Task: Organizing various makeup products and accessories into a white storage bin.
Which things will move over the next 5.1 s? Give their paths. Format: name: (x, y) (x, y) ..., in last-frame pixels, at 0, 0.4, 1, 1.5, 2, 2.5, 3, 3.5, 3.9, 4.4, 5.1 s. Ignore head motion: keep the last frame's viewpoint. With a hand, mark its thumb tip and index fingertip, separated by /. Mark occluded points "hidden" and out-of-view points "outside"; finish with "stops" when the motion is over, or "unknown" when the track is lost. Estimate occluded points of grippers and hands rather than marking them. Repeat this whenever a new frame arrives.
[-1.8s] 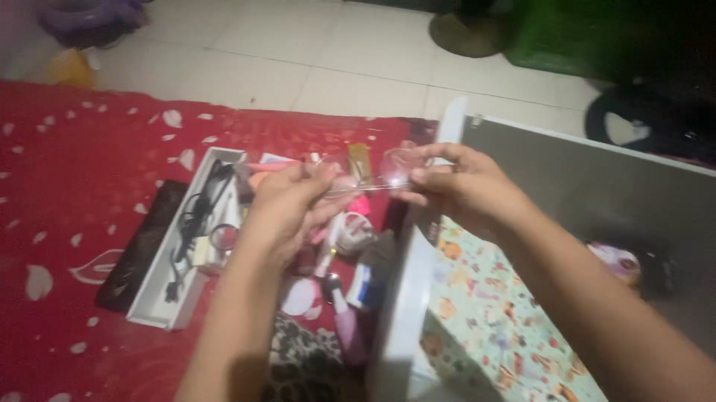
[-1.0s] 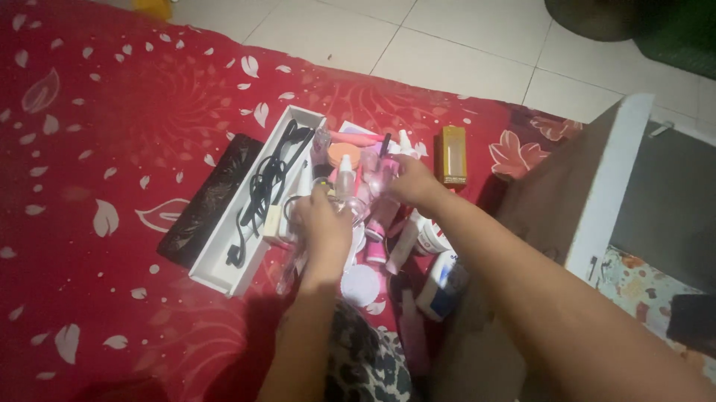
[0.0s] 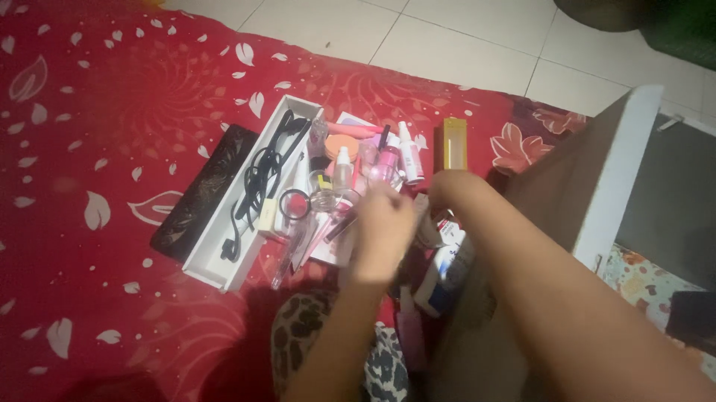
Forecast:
white body scrub jar with red label: (442, 229) (455, 229) (444, 207) (430, 174) (573, 228) outside outside outside outside outside outside
left hand: (408, 197)/(399, 201) (463, 235)/(435, 199) (453, 206)/(447, 193) (406, 164)/(423, 167) (524, 178)/(553, 197) outside outside outside outside outside outside
right hand: (431, 193)/(433, 190) (434, 207)/(437, 208) (423, 176)/(422, 189) (432, 150)/(417, 188) (665, 198)/(594, 174) outside outside outside outside outside outside

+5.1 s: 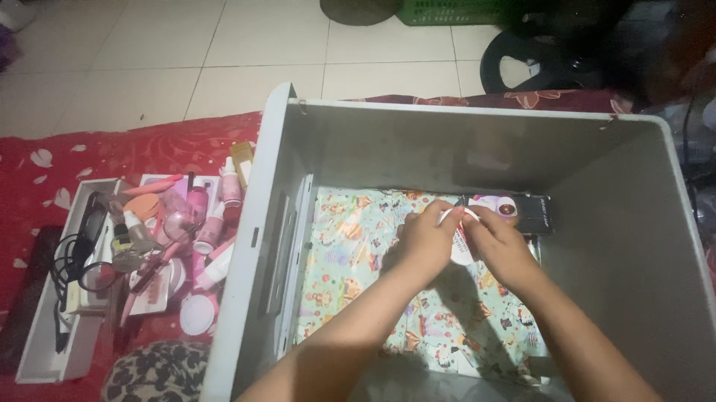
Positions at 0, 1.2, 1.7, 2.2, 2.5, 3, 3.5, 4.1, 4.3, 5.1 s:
white body scrub jar with red label: (461, 234) (461, 221) (460, 222) (459, 223) (459, 222) (457, 225) (456, 225) (431, 237) (432, 231) (438, 207)
left hand: (461, 212)/(452, 212) (448, 207)/(457, 204) (446, 205)/(451, 205) (446, 210)/(428, 211) (446, 207)/(426, 205) (437, 203)/(435, 203) (435, 203)/(426, 208) (420, 225)/(432, 229) (424, 223)/(424, 227) (433, 209)/(425, 208)
right hand: (470, 221)/(463, 219) (485, 206)/(471, 198) (444, 244)/(462, 198) (445, 242)/(458, 204) (445, 242)/(461, 202) (440, 249)/(457, 204) (441, 250)/(457, 205) (441, 242)/(431, 246) (443, 234)/(435, 238) (451, 218)/(444, 222)

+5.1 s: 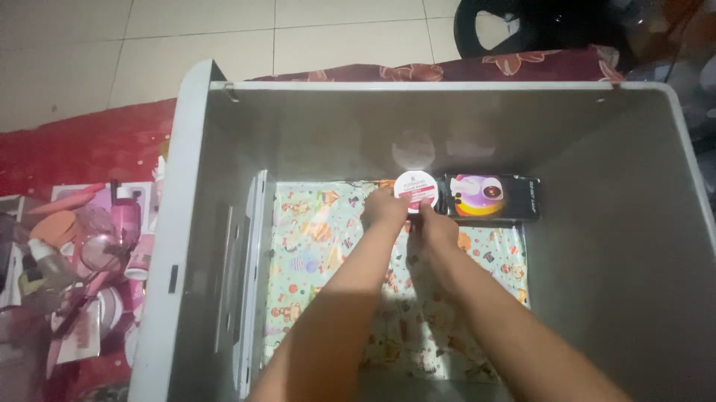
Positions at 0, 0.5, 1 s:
left hand: (409, 196)/(400, 194) (428, 204)/(390, 186) (439, 222)/(391, 205)
right hand: (432, 203)/(423, 207) (506, 214)/(494, 218) (517, 212)/(505, 220)

